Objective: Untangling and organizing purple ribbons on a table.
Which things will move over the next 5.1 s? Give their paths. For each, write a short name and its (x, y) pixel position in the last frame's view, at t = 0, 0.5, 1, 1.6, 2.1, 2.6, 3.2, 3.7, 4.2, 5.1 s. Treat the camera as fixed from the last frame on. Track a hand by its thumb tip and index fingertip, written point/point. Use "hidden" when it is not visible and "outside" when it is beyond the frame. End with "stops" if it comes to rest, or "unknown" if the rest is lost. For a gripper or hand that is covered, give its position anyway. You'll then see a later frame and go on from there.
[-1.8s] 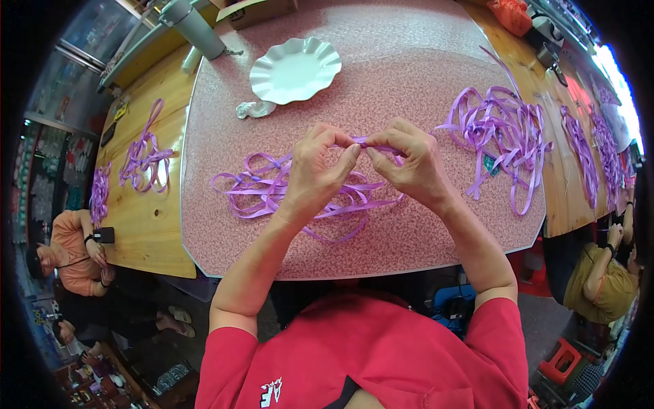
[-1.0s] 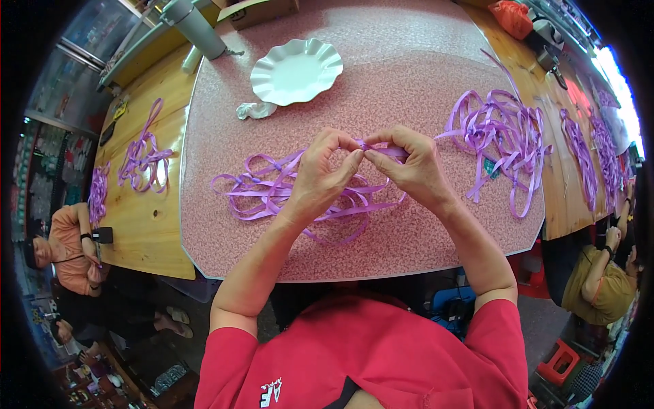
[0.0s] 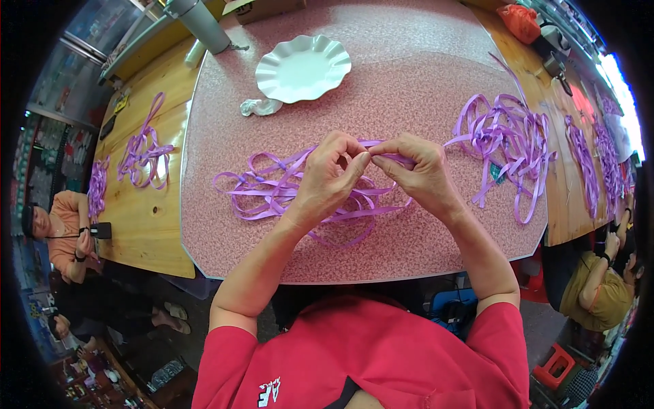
purple ribbon with bead: (368, 151) (370, 154) (368, 150) (351, 170) (365, 164) stops
purple ribbon with bead: hidden hidden hidden hidden (523, 57) hidden (402, 166) (367, 188) (352, 216) (311, 188)
left hand: (368, 158)/(363, 156) (368, 160)/(363, 159) (359, 153)/(359, 143) (351, 174)/(346, 170) (369, 145)/(369, 114) (572, 102)/(541, 28) (356, 181)/(362, 171) (350, 207)/(354, 199) (339, 223)/(339, 211) (284, 186)/(301, 192)
right hand: (379, 162)/(376, 150) (377, 163)/(375, 152) (382, 155)/(385, 155) (370, 175)/(374, 169) outside unknown

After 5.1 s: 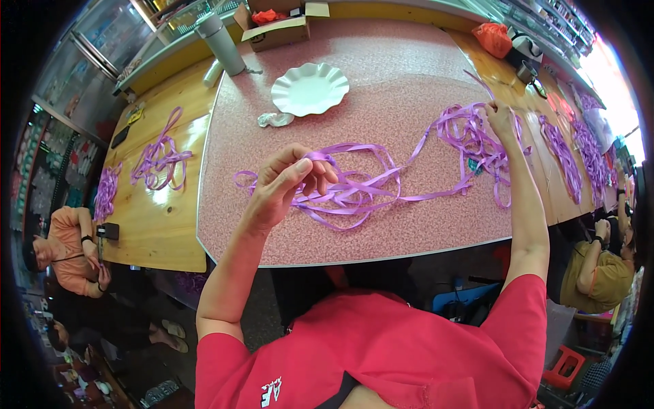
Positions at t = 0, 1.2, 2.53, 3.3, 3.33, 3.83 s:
purple ribbon with bead: (325, 164) (351, 154) (359, 169) (329, 179) stops
left hand: (305, 161)/(317, 167) (339, 149)/(348, 155) (303, 172)/(304, 178) (327, 175)/(326, 182) stops
right hand: (486, 104)/(488, 104) (359, 153)/(348, 138) (425, 167)/(425, 162) (335, 182)/(332, 172) (336, 182)/(333, 171) (340, 183)/(336, 171)

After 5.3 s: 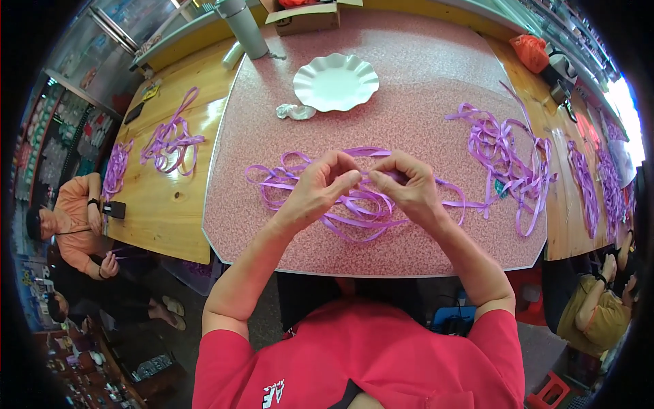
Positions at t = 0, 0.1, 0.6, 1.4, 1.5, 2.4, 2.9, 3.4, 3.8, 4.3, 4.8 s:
purple ribbon with bead: (365, 176) (371, 168) (370, 180) (375, 161) (379, 162) (386, 163) (381, 167) (378, 164) (381, 163) (386, 156) (385, 156)
left hand: (358, 175)/(359, 171) (362, 173)/(361, 158) (367, 184)/(360, 181) (349, 155)/(357, 157) (375, 173)/(374, 164) (377, 167)/(377, 168) (374, 167)/(380, 161) (373, 160)/(376, 158) (377, 164)/(376, 162) (379, 167)/(385, 153) (378, 163)/(378, 154)
right hand: (372, 177)/(374, 175) (377, 169)/(379, 169) (376, 181)/(375, 176) (381, 167)/(382, 165) (384, 163)/(383, 170) (393, 163)/(391, 165) (386, 174)/(387, 165) (385, 167)/(387, 165) (388, 164)/(388, 165) (395, 156)/(389, 161) (396, 154)/(389, 158)

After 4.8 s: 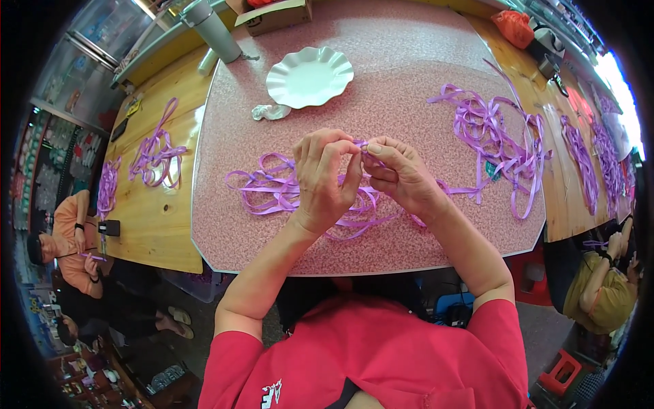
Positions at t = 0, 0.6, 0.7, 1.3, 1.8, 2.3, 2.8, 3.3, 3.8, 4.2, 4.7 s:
left hand: (356, 156)/(355, 147) (360, 158)/(354, 147) (359, 160)/(355, 149) (356, 164)/(350, 156) (354, 165)/(351, 156) (359, 160)/(354, 148) (359, 161)/(356, 154) (355, 162)/(349, 157) (355, 163)/(348, 157) (358, 166)/(352, 162) (359, 165)/(355, 153)
right hand: (374, 145)/(368, 150) (372, 148)/(367, 151) (371, 148)/(366, 151) (371, 153)/(368, 157) (365, 158)/(363, 161) (372, 146)/(372, 157) (367, 152)/(365, 154) (370, 159)/(368, 153) (364, 162)/(364, 154) (369, 162)/(368, 156) (372, 155)/(373, 153)

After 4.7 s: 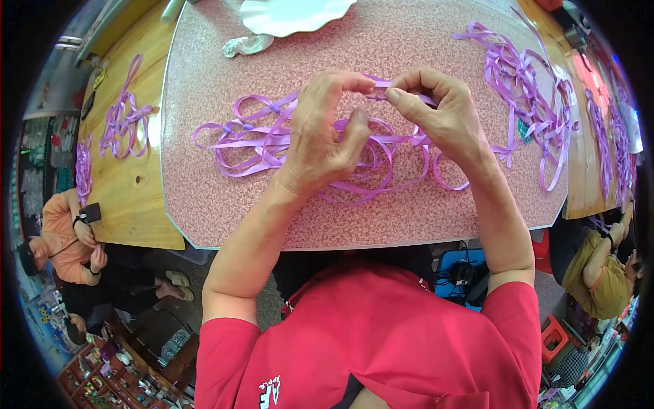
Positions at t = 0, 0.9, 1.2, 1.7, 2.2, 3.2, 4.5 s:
purple ribbon with bead: (380, 96) (454, 146) (454, 146) (437, 165) (356, 184) (501, 152) (413, 178)
left hand: (371, 107)/(366, 91) (357, 90)/(349, 90) (313, 71)/(305, 57) (417, 154)/(434, 133) (237, 166)/(243, 163) (211, 120)/(222, 108) (214, 85)/(253, 65)
right hand: (389, 94)/(388, 91) (401, 84)/(396, 83) (458, 108)/(457, 99) (436, 153)/(429, 144) (471, 171)/(471, 167) (531, 139)/(522, 125) (591, 161)/(592, 142)

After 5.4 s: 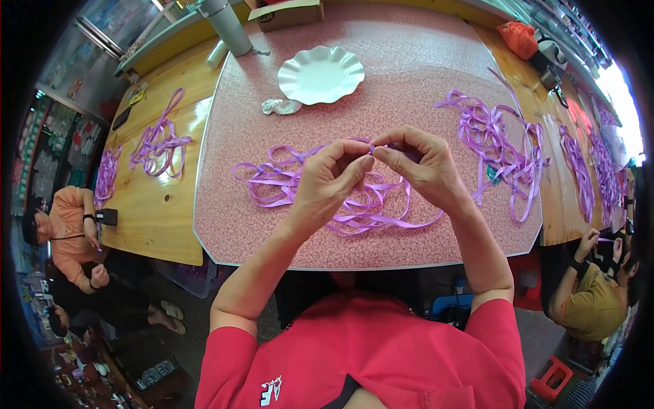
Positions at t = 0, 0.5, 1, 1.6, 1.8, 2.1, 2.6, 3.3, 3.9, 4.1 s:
purple ribbon with bead: (372, 151) (374, 149) (372, 158) (373, 158) (373, 158) (371, 160) (370, 160) (370, 165) (367, 161) (368, 161)
left hand: (368, 161)/(371, 153) (363, 154)/(367, 147) (365, 162)/(370, 154) (366, 163)/(369, 157) (367, 164)/(368, 160) (367, 165)/(367, 162) (368, 167)/(366, 160) (368, 173)/(365, 167) (365, 168)/(364, 160) (365, 167)/(363, 162)
right hand: (381, 154)/(376, 146) (388, 155)/(384, 141) (382, 156)/(375, 149) (385, 150)/(381, 156) (383, 152)/(380, 154) (381, 162)/(377, 157) (378, 164)/(373, 154) (378, 170)/(374, 161) (376, 168)/(370, 155) (376, 167)/(370, 154)

